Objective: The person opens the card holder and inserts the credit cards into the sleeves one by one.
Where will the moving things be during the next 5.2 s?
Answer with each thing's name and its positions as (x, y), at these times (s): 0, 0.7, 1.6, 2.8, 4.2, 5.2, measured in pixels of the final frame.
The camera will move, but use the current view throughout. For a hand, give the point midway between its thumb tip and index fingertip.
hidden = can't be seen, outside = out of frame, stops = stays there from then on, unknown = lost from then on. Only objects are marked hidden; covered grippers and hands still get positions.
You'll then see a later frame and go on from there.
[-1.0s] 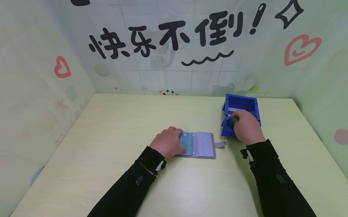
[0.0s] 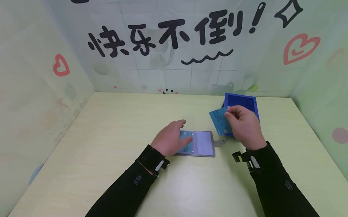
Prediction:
teal credit card: (221, 121) (200, 130) (188, 136) (189, 140) (193, 141) (198, 142)
left hand: (186, 129) (192, 125) (183, 128) (184, 133) (187, 136) (192, 139)
right hand: (222, 113) (204, 124) (202, 133) stops

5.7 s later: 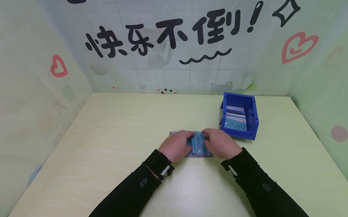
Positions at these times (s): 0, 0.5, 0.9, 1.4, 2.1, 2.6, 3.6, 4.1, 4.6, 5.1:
teal credit card: (198, 143) (199, 143) (198, 143) (198, 143) (196, 143) (198, 139) (192, 138) (185, 139) (184, 141) (184, 142)
left hand: (191, 139) (191, 139) (190, 139) (190, 139) (188, 138) (181, 137) (181, 137) (178, 135) (179, 132) (179, 137)
right hand: (199, 136) (199, 135) (198, 134) (196, 135) (195, 138) (193, 133) (186, 136) (183, 140) (183, 144) (198, 132)

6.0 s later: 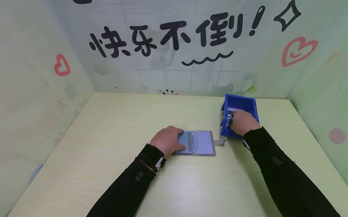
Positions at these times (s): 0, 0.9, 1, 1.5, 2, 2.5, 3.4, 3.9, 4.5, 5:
teal credit card: (230, 123) hidden hidden hidden (233, 120) (241, 115) (202, 139) (201, 139) (201, 142) (199, 139)
right hand: (228, 123) (229, 122) (229, 122) (228, 118) (231, 119) (238, 111) (201, 130) (200, 130) stops

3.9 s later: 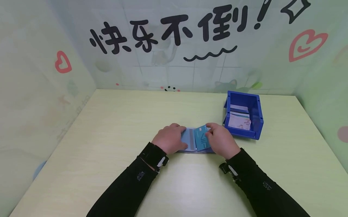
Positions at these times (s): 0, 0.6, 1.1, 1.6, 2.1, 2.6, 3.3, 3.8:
teal credit card: (202, 138) (202, 140) (200, 138) (196, 139) (192, 140) (190, 140) stops
right hand: (202, 128) (202, 131) (202, 131) (199, 134) (195, 137) (192, 138) (190, 140) (190, 141)

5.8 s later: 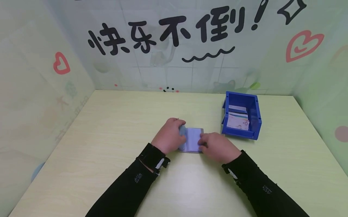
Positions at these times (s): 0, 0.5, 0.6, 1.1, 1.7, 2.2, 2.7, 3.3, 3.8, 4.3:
left hand: (182, 129) (190, 133) (191, 134) (188, 136) stops
right hand: (195, 145) (192, 148) (191, 149) (196, 143) (192, 140) (189, 139) (189, 139) (189, 139) (190, 138) (191, 137)

